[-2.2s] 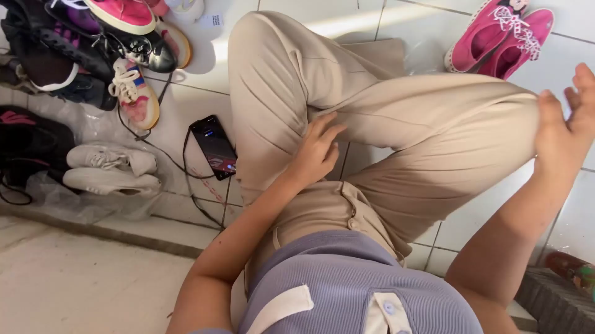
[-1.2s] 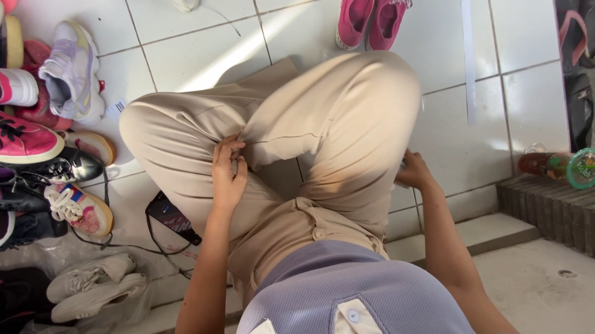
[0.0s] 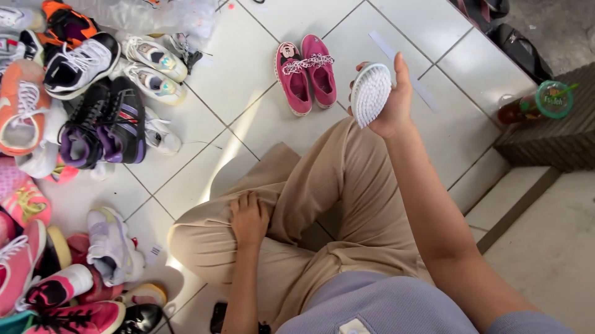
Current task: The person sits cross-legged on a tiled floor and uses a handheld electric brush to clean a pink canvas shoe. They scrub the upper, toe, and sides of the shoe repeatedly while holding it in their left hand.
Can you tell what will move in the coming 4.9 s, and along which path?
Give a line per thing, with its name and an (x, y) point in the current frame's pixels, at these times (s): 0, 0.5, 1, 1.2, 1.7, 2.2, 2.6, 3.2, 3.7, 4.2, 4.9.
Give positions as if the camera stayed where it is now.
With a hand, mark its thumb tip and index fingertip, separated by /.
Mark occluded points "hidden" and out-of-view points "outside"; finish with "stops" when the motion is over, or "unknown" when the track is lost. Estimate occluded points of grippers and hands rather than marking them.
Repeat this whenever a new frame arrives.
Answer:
grey scrub brush with white bristles: (371, 94) (347, 73) (338, 112) (337, 117) (316, 125) (309, 154) (337, 128) (393, 76) (411, 147) (420, 149) (445, 155)
pink canvas shoe with Minnie Mouse face: (293, 78) (293, 78) (295, 75) (294, 78) (278, 109) (261, 137) stops
pink canvas shoe with plain toe: (319, 71) (319, 71) (321, 67) (320, 69) (311, 85) (302, 111) (293, 126) stops
left hand: (259, 202)/(255, 196) (270, 151)/(270, 144) (311, 116)/(305, 103) (305, 118)/(300, 114) (284, 141)/(272, 138) (287, 172)/(276, 161) (282, 171)/(276, 163) (284, 175)/(277, 165) (297, 187)/(297, 176) (299, 180)/(293, 180) (293, 186)/(289, 189)
right hand: (400, 55)/(359, 73) (348, 41)/(341, 63) (314, 104)/(328, 90) (316, 111)/(328, 101) (296, 119)/(308, 108) (298, 147)/(307, 140) (300, 166)/(302, 159) (400, 58)/(411, 42) (400, 135)/(402, 131) (404, 126)/(406, 131) (425, 164)/(419, 164)

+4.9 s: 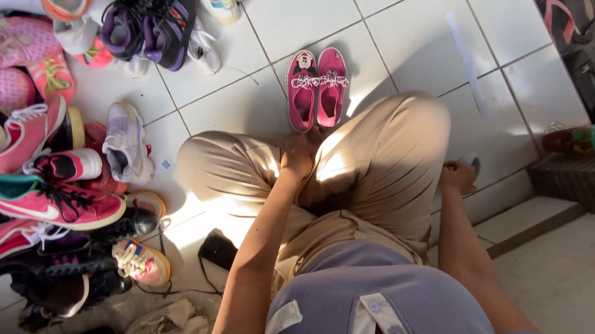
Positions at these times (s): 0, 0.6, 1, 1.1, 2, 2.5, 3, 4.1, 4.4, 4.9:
grey scrub brush with white bristles: (470, 166) (510, 177) (540, 184) (543, 148) (374, 71) (369, 88) (367, 89) (361, 87) (362, 83) (382, 76)
pink canvas shoe with Minnie Mouse face: (301, 91) (301, 91) (301, 91) (301, 91) (303, 102) (299, 105) (300, 104) (293, 103) (295, 92) (316, 94)
left hand: (313, 148)/(308, 151) (321, 147)/(308, 164) (310, 141)/(304, 137) (304, 133)/(299, 119) (317, 126)/(319, 128) (300, 112)/(294, 123) (302, 104)/(296, 113) (278, 110)/(289, 105) (286, 103)/(297, 98) (295, 102)/(316, 91)
right hand: (447, 169)/(441, 167) (500, 201)/(509, 205) (543, 158)/(546, 163) (542, 120)/(542, 119) (368, 74)/(359, 62) (362, 77)/(379, 60) (354, 84)/(370, 71) (348, 85)/(364, 71) (351, 76)/(363, 63) (378, 68)/(387, 52)

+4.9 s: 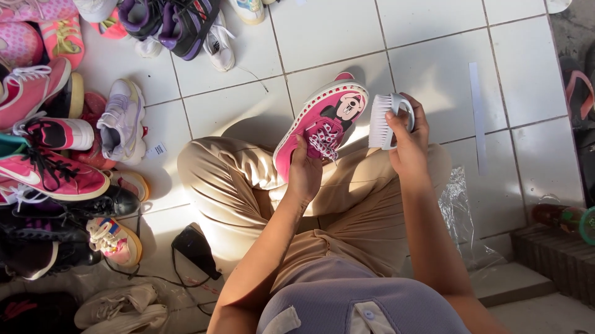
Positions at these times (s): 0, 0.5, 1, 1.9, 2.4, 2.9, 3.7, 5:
grey scrub brush with white bristles: (390, 121) (365, 141) (390, 125) (333, 146) (371, 136) (459, 164) (438, 161) (345, 122)
pink canvas shoe with Minnie Mouse face: (318, 130) (311, 157) (313, 158) (269, 137) (292, 132) (302, 145) (335, 158) (307, 164)
pink canvas shoe with plain toe: (343, 80) (343, 80) (343, 80) (337, 109) (352, 97) (429, 113) (430, 137) (430, 137)
left hand: (296, 130)/(320, 124) (318, 155)/(337, 150) (317, 161)/(324, 146) (255, 136)/(266, 121) (273, 128)/(286, 115) (283, 144)/(300, 126) (311, 157)/(333, 143) (311, 164)/(322, 147)
right hand: (388, 113)/(400, 98) (348, 160)/(380, 119) (369, 132)/(405, 98) (323, 151)/(324, 132) (357, 147)/(359, 126) (447, 159)/(434, 144) (422, 162)/(457, 144) (333, 138)/(338, 103)

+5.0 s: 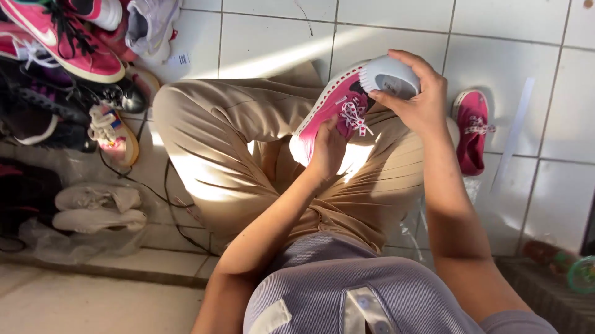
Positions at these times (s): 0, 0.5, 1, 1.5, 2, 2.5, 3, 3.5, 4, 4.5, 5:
grey scrub brush with white bristles: (389, 79) (365, 86) (363, 76) (365, 76) (364, 70) (336, 87) (330, 93) (331, 86) (330, 86) (324, 92) (326, 99)
pink canvas shoe with Minnie Mouse face: (333, 113) (316, 131) (311, 127) (306, 123) (313, 115) (302, 113) (302, 112) (294, 113) (293, 116) (293, 113) (296, 117)
left hand: (337, 115)/(353, 103) (337, 162)/(321, 164) (326, 161)/(323, 153) (314, 159)/(312, 136) (322, 147)/(328, 116) (319, 143)/(328, 112) (323, 143)/(329, 110) (311, 101)/(326, 101) (316, 115)/(316, 139) (322, 115)/(332, 125) (326, 124)/(337, 130)
right hand: (370, 93)/(389, 55) (351, 103)/(361, 64) (349, 92)/(358, 53) (352, 90)/(361, 53) (352, 84)/(365, 46) (320, 104)/(333, 65) (317, 108)/(320, 73) (318, 103)/(323, 68) (321, 102)/(321, 69) (316, 113)/(313, 81) (316, 119)/(316, 88)

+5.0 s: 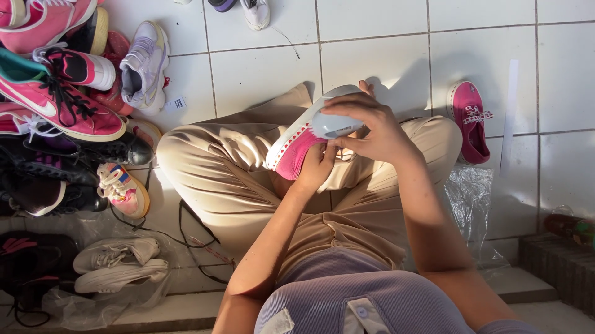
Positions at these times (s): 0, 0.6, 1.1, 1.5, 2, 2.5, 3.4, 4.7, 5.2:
grey scrub brush with white bristles: (335, 122) (355, 108) (357, 115) (339, 146) (334, 164) (337, 135) (351, 84) (358, 72) (353, 74)
pink canvas shoe with Minnie Mouse face: (301, 139) (310, 139) (313, 137) (309, 148) (303, 151) (305, 145) (312, 121) (319, 108) (318, 96)
left hand: (332, 141)/(343, 144) (335, 146)/(338, 156) (343, 154)/(346, 149) (350, 162)/(358, 146) (343, 166)/(349, 156) (343, 163)/(348, 153) (299, 128)/(313, 111) (307, 101)/(321, 97) (317, 83)/(327, 88)
right hand: (327, 141)/(324, 113) (346, 126)/(347, 95) (351, 134)/(344, 101) (331, 168)/(314, 136) (329, 185)/(311, 154) (329, 154)/(324, 119) (341, 98)/(345, 65) (345, 82)/(360, 62) (340, 86)/(358, 68)

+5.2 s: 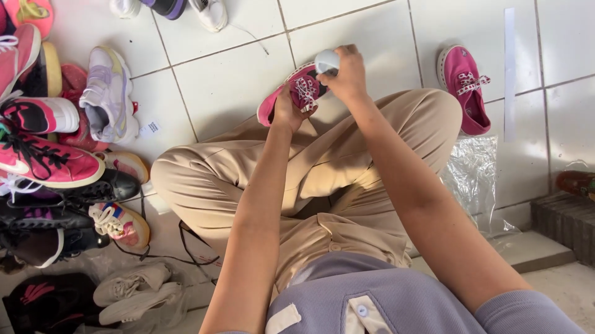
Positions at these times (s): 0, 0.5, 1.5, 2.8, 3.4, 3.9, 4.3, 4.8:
grey scrub brush with white bristles: (327, 63) (320, 62) (317, 74) (329, 70) (316, 76) (314, 123) (314, 161) (320, 142)
pink canvas shoe with Minnie Mouse face: (294, 95) (287, 98) (287, 98) (293, 96) (285, 96) (263, 140) (272, 168) (269, 171)
left hand: (290, 81)/(302, 84) (300, 131)/(310, 136) (288, 143)/(275, 145) (290, 92)/(284, 95) (294, 88)/(291, 88) (253, 139)/(277, 124) (259, 164)/(292, 142) (256, 174)/(279, 149)
right hand: (315, 79)/(331, 56) (318, 70)/(327, 54) (312, 90)/(321, 65) (325, 80)/(338, 54) (307, 86)/(319, 59) (301, 136)/(320, 99) (304, 174)/(319, 139) (311, 155)/(324, 123)

